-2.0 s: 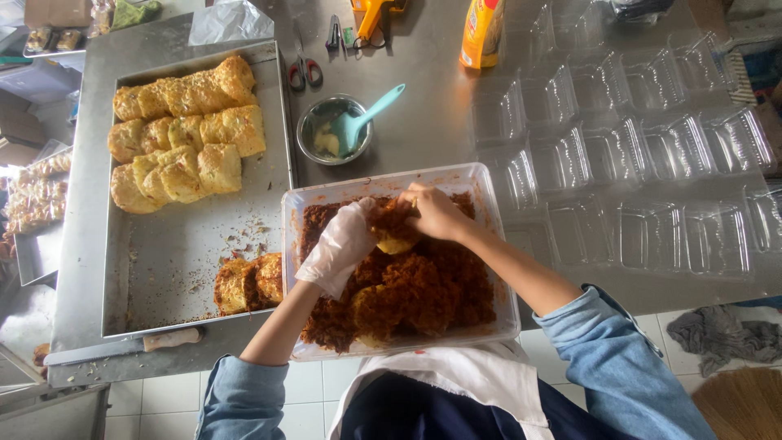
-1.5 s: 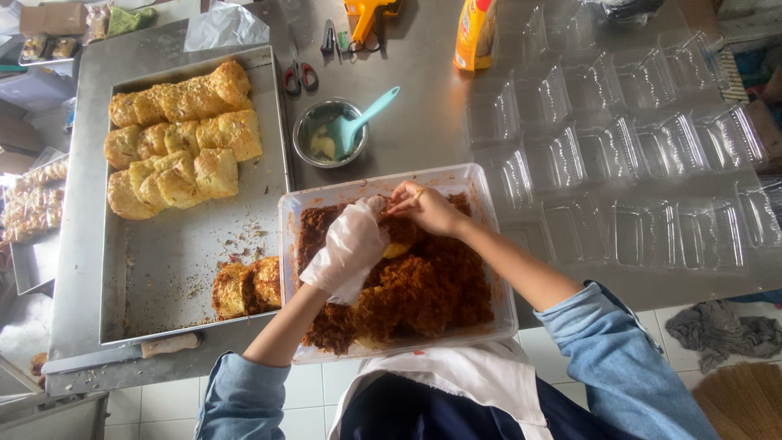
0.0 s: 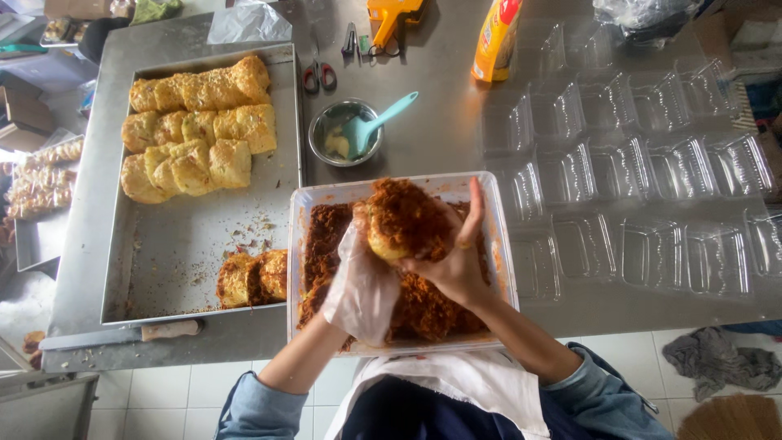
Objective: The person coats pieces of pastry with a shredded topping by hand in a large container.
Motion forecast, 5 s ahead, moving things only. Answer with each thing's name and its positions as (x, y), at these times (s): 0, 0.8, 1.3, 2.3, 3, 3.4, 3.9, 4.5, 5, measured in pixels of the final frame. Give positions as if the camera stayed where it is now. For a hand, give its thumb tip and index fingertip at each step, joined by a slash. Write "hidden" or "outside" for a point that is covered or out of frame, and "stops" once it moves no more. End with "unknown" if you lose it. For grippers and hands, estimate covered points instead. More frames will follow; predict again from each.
pastry roll coated in shredded topping: (403, 221) (354, 233) (359, 230) (381, 233) (381, 227) (390, 226) (377, 221) (383, 228) (379, 228)
left hand: (358, 211)/(389, 203) (323, 226)/(330, 209) (335, 216)/(342, 195) (354, 204)/(373, 202) (358, 206)/(375, 208) (380, 227)/(375, 199) (363, 219)/(367, 194) (372, 226)/(369, 196) (366, 216)/(373, 200)
right hand: (398, 266)/(472, 181) (399, 251)/(390, 204) (417, 220)/(400, 206) (403, 236)/(381, 216) (390, 245)/(377, 239) (397, 215)/(393, 199) (393, 242)/(389, 228) (391, 233)/(399, 220) (386, 240)/(388, 225)

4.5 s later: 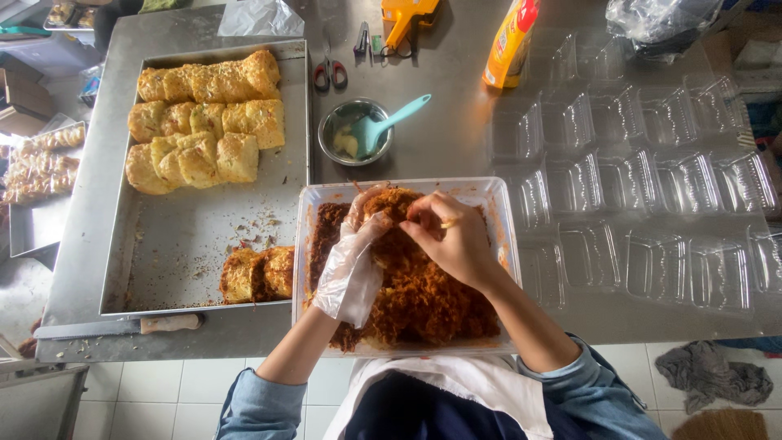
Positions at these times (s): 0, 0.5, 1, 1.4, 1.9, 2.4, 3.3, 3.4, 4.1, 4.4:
pastry roll coated in shredded topping: (393, 222) (389, 222) (390, 213) (385, 208) (373, 207) (370, 209) (380, 227) (384, 225) (375, 219) (374, 218)
left hand: (385, 219)/(381, 190) (378, 210)/(384, 194) (374, 217)/(367, 177) (366, 216)/(371, 200) (385, 233)/(360, 184) (386, 237)/(360, 191) (352, 218)/(378, 215) (352, 220)/(375, 214) (336, 210)/(375, 210) (368, 231)/(370, 204)
right hand: (401, 228)/(409, 215) (395, 235)/(398, 220) (407, 238)/(420, 200) (408, 235)/(420, 195) (404, 239)/(406, 229) (391, 219)/(390, 209) (392, 255)/(386, 243) (390, 260)/(380, 249) (370, 252)/(368, 241) (393, 242)/(390, 236)

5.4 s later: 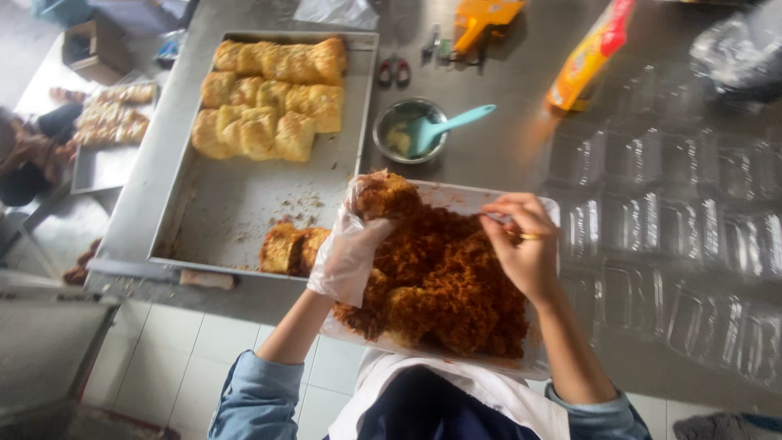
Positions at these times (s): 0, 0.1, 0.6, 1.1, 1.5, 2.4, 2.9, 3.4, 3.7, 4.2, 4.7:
pastry roll coated in shredded topping: (385, 199) (355, 203) (242, 236) (244, 241) stops
left hand: (390, 220)/(379, 183) (354, 214)/(351, 179) (245, 237)/(241, 215) (293, 251)/(263, 206) (358, 299)/(382, 271) (250, 267)/(248, 269) (451, 304)/(447, 277) (485, 312)/(492, 309) (485, 308)/(490, 293) (483, 341)/(505, 310) (473, 311)/(513, 328)
right hand: (484, 217)/(484, 214) (496, 222)/(496, 215) (519, 239)/(521, 229) (482, 265)/(480, 240) (478, 250)/(441, 228) (481, 264)/(443, 241) (510, 270)/(495, 257) (539, 315)/(532, 286) stops

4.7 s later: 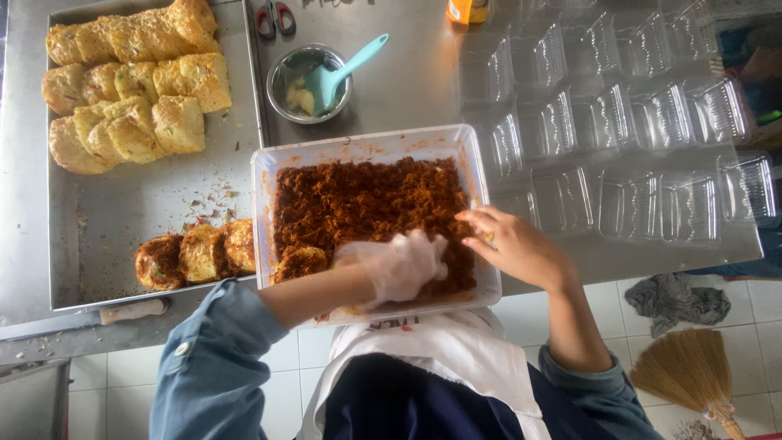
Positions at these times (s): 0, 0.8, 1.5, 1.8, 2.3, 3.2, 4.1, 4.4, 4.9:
pastry roll coated in shredded topping: hidden (404, 190) (350, 186) (352, 191) (364, 177) (347, 183) (344, 200) (337, 200) (337, 199)
left hand: (408, 263)/(450, 269) (370, 207)/(377, 176) (321, 178)/(329, 163) (337, 181)/(332, 159) (334, 184)/(333, 163) (299, 206)/(299, 184) (318, 212)/(328, 195) (341, 229)/(344, 213) (311, 219)/(315, 198)
right hand: (466, 244)/(461, 218) (412, 222)/(490, 152) (437, 242)/(419, 233) (419, 210)/(399, 186) (382, 183)/(376, 164) (366, 188)/(353, 168) (355, 214)/(339, 201) (378, 187)/(368, 174) (399, 222)/(395, 210)

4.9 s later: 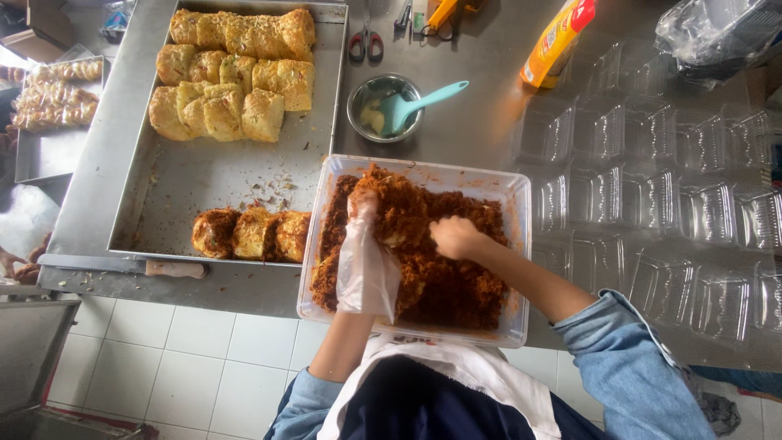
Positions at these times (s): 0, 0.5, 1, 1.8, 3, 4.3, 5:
left hand: (376, 221)/(382, 202) (399, 224)/(405, 214) (405, 226)/(403, 199) (403, 229)/(394, 197) (386, 250)/(397, 214) (382, 219)/(393, 214) (394, 230)/(387, 216)
right hand: (443, 245)/(442, 233) (432, 228)/(442, 199) (430, 202)/(432, 196) (442, 205)/(438, 199) (441, 209)/(433, 185) (414, 245)/(411, 220) (448, 210)/(450, 204)

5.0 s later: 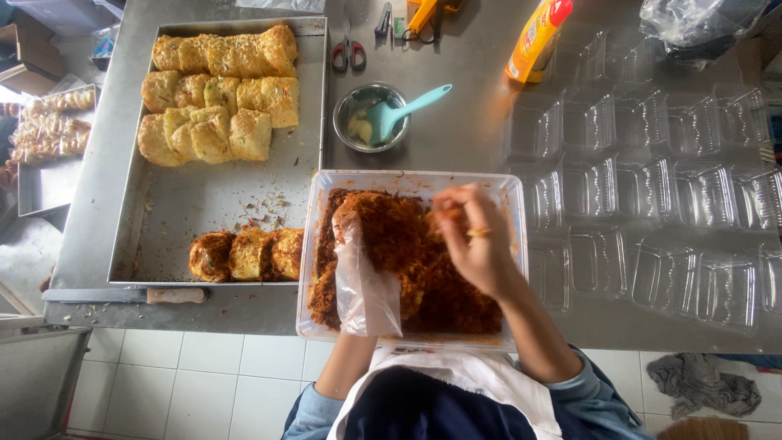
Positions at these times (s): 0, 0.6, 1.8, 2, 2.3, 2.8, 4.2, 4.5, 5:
pastry roll coated in shredded topping: (376, 227) (380, 226) (379, 226) (375, 227) (373, 224) (366, 226) (406, 231) (399, 201) (393, 227)
left hand: (381, 242)/(374, 228) (386, 267)/(376, 232) (377, 245)/(376, 228) (388, 252)/(383, 231) (387, 260)/(373, 238) (387, 249)/(376, 227) (375, 217)/(398, 213) (385, 218)/(397, 210) (372, 233)/(374, 223)
right hand: (432, 218)/(433, 213) (406, 231)/(410, 223) (385, 250)/(397, 236) (390, 249)/(400, 229) (409, 244)/(395, 231) (406, 260)/(397, 248) (427, 215)/(440, 165) (427, 216)/(415, 177) (454, 225)/(446, 184)

